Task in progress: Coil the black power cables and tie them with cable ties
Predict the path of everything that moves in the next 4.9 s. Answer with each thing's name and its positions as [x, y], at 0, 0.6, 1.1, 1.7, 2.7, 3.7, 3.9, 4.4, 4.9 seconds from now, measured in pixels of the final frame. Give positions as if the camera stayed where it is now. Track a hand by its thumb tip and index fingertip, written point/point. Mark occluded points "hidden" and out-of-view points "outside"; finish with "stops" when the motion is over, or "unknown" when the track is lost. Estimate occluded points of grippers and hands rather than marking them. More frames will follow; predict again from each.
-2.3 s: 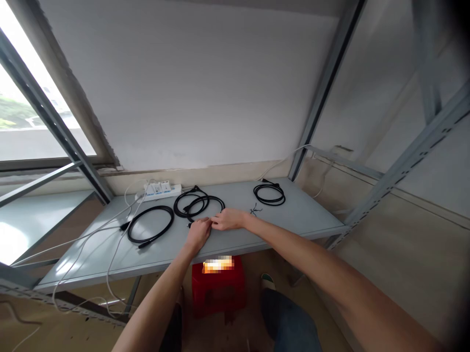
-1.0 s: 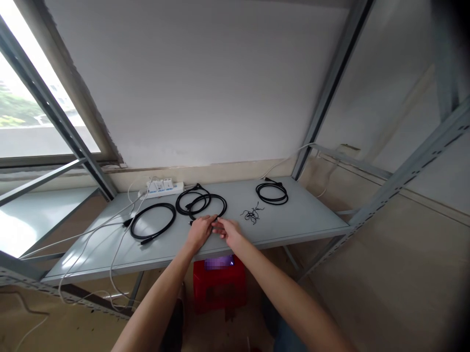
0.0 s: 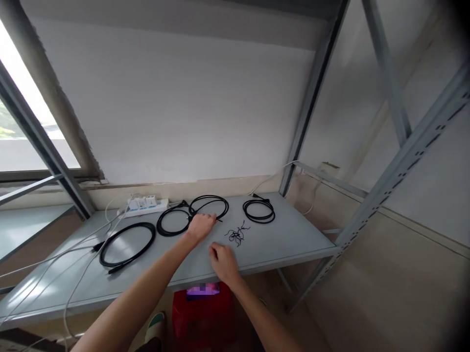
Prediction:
coiled black power cable: [209, 207] [197, 223] [181, 225] [178, 229] [177, 231] [175, 230] [175, 231] stops
black twist tie: hidden hidden hidden [244, 229] [255, 225] [192, 234] [193, 235] [187, 239] [188, 241]
left hand: [216, 222]/[212, 221] [184, 226]/[180, 230] [181, 244]/[190, 233] [189, 244]/[186, 247] [192, 242]/[185, 251] [190, 245]/[186, 248] [190, 245]/[186, 249] [190, 247]/[190, 237] [190, 248]/[192, 238]
right hand: [211, 248]/[210, 256] [211, 251]/[211, 259] [227, 238]/[225, 246] [251, 233]/[243, 229] [256, 227]/[254, 218] [196, 236]/[191, 235] [197, 236]/[195, 233] [190, 238]/[188, 241] [191, 239]/[191, 244]

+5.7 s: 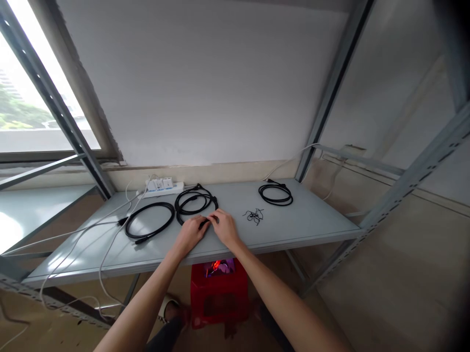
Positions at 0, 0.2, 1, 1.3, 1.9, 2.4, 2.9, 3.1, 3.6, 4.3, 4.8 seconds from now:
left hand: [208, 222]/[209, 223] [208, 225]/[209, 224] [206, 223]/[207, 223] [205, 224]/[206, 225] [204, 223]/[206, 225] [205, 222]/[208, 218] [204, 221]/[205, 221] [203, 221]/[205, 220] [203, 220]/[206, 220] [204, 219]/[207, 216] [202, 218]/[206, 214]

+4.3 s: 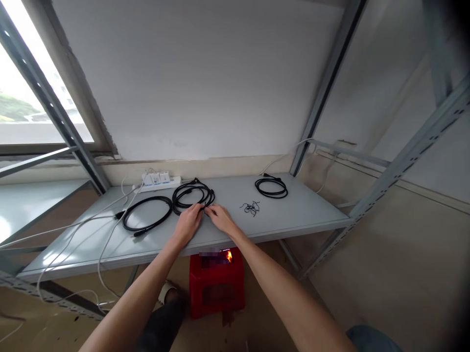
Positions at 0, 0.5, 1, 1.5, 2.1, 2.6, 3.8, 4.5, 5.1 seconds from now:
left hand: [201, 210]/[205, 207] [200, 210]/[203, 206] [201, 210]/[204, 209] [200, 210]/[201, 213] [203, 215]/[204, 215] [204, 213]/[205, 215] [206, 212]/[202, 217] [207, 213]/[203, 219] [207, 215]/[207, 213]
right hand: [205, 208]/[204, 215] [205, 208]/[202, 214] [206, 210]/[203, 213] [203, 216]/[200, 213] [207, 211]/[206, 214] [206, 212]/[202, 208] [214, 207]/[210, 209] [221, 207]/[217, 208] [213, 209]/[211, 212]

